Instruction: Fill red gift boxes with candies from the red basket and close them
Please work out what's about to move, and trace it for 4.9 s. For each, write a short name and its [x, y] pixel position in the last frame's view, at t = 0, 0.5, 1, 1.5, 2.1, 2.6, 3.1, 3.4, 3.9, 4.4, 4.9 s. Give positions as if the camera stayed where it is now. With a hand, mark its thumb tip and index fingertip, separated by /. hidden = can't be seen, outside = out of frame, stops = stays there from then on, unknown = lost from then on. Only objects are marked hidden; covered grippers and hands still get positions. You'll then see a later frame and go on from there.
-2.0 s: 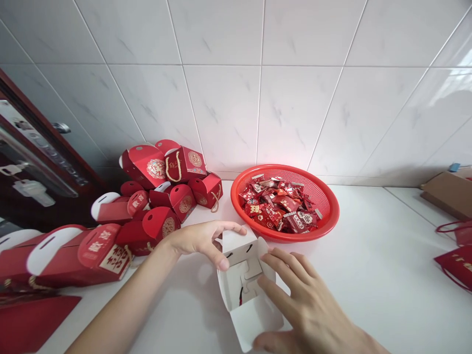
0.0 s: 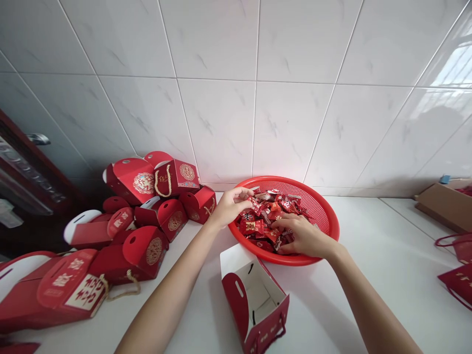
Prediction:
red candy with white label: hidden hidden hidden [262, 202] [273, 209] [284, 201] [286, 210] [286, 213] [285, 213] [301, 218] [278, 226]
left hand: [255, 205]/[255, 197] [249, 188]/[243, 187] [261, 206]/[262, 202] [259, 195]/[249, 203] [270, 202]/[269, 204] [276, 206]/[275, 218] [273, 208]/[266, 223] [273, 209]/[266, 224] [273, 210]/[265, 224] [269, 195]/[277, 204] [277, 203]/[282, 214]
right hand: [281, 246]/[269, 230] [279, 245]/[283, 239] [271, 235]/[280, 233] [277, 221]/[278, 223] [276, 213]/[280, 216] [286, 207]/[286, 209] [298, 205]/[300, 211] [299, 212]/[303, 218] [298, 213]/[303, 218] [305, 205]/[309, 207] [277, 213]/[280, 217]

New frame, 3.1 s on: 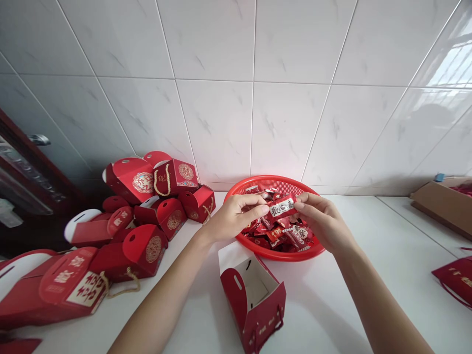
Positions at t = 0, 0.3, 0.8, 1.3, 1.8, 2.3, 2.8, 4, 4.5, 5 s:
red candy with white label: [282, 207] [281, 210] [281, 210] [296, 215] [275, 223] [252, 206] [254, 211] [250, 204] [243, 196] [243, 198]
left hand: [270, 205]/[263, 220] [269, 206]/[263, 221] [269, 207]/[262, 221] [265, 193]/[274, 202] [274, 201]/[279, 212] [257, 191]/[255, 195] [258, 197]/[257, 201] [253, 190]/[249, 197] [245, 185]/[245, 187] [243, 185]/[242, 189]
right hand: [293, 202]/[296, 208] [294, 208]/[298, 214] [293, 209]/[298, 214] [300, 202]/[304, 204] [274, 211]/[276, 215] [290, 210]/[287, 204] [282, 225]/[279, 219] [286, 220]/[280, 228] [286, 216]/[284, 221] [254, 189]/[264, 193]

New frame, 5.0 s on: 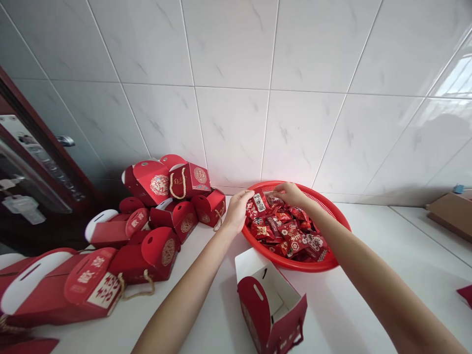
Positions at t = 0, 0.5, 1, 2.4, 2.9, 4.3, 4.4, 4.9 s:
red candy with white label: [258, 203] [265, 210] [274, 227] [282, 228] [282, 226] [281, 210] [282, 210] [285, 208]
beige snack packet with red print: hidden [293, 206] [292, 221] [299, 207] [297, 206] [309, 197] [305, 198] [301, 199]
left hand: [260, 190]/[257, 194] [268, 198]/[267, 195] [272, 207]/[283, 214] [291, 204]/[288, 211] [289, 202]/[287, 213] [276, 201]/[277, 197] [277, 201]/[276, 196] [270, 202]/[271, 191]
right hand: [266, 194]/[276, 198] [299, 195]/[296, 205] [294, 208]/[280, 210] [298, 213]/[296, 204] [302, 214]/[294, 212] [311, 198]/[305, 198] [307, 199]/[300, 197] [302, 200]/[296, 197]

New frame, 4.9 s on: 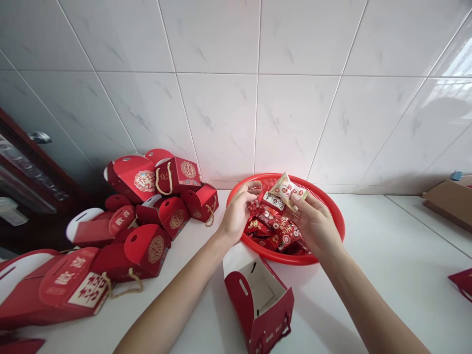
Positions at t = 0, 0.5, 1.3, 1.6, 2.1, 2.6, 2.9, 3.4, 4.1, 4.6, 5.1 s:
red candy with white label: [274, 202] [273, 206] [269, 203] [262, 200] [262, 201] [259, 197] [260, 198] [260, 198] [260, 198] [261, 200] [265, 211]
beige snack packet with red print: [290, 192] [284, 195] [278, 191] [270, 189] [269, 191] [266, 185] [266, 185] [268, 186] [268, 187] [269, 187] [276, 199]
small orange-red candy: hidden hidden hidden hidden hidden hidden hidden hidden hidden [298, 210] [294, 200]
left hand: [258, 196]/[260, 185] [269, 201]/[269, 189] [269, 192]/[268, 189] [264, 191]/[261, 190] [264, 191]/[261, 189] [257, 188]/[259, 186] [257, 188]/[259, 187] [258, 189]/[259, 186] [258, 189]/[260, 187] [261, 189]/[260, 188] [271, 197]/[270, 196]
right hand: [290, 192]/[285, 189] [286, 195]/[283, 193] [299, 190]/[294, 191] [323, 206]/[312, 207] [319, 225]/[300, 218] [320, 221]/[310, 224] [306, 206]/[312, 213] [303, 196]/[302, 204] [310, 213]/[300, 214] [292, 205]/[293, 210] [294, 195]/[288, 199]

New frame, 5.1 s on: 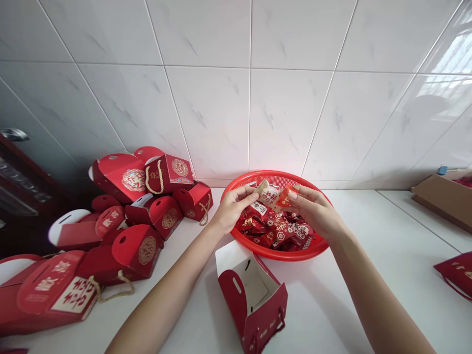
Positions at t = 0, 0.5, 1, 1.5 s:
red candy with white label: [258, 208] [255, 211] [239, 229] [249, 281]
beige snack packet with red print: [270, 196] [268, 194] [275, 234] outside
small orange-red candy: [287, 197] [279, 198] [292, 227] outside
left hand: [264, 194]/[263, 193] [261, 192]/[263, 192] [254, 209]/[260, 206] [264, 269]/[267, 278]
right hand: [288, 192]/[281, 196] [282, 196]/[271, 195] [290, 225]/[288, 235] outside

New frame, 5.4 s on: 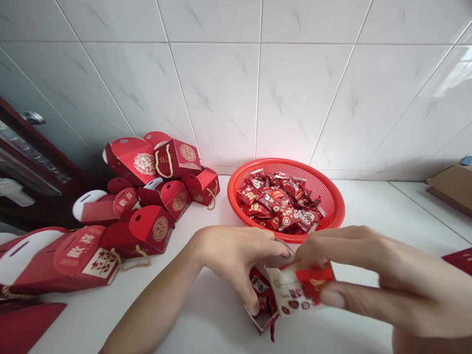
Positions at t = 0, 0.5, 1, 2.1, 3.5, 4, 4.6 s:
red gift box with white interior and red cord: hidden [269, 307] [264, 298] [269, 295] [271, 296] [269, 293] [268, 292]
beige snack packet with red print: [292, 290] [284, 292] hidden hidden hidden [255, 279] [254, 284]
small orange-red candy: [315, 282] [279, 272] [272, 266] [295, 275] hidden [270, 276] [270, 276]
right hand: [314, 299]/[303, 302] [279, 276]/[283, 289] [272, 267]/[276, 282] [292, 273]/[297, 288] [295, 282]/[294, 286] [297, 265]/[302, 281] [301, 268]/[281, 262]

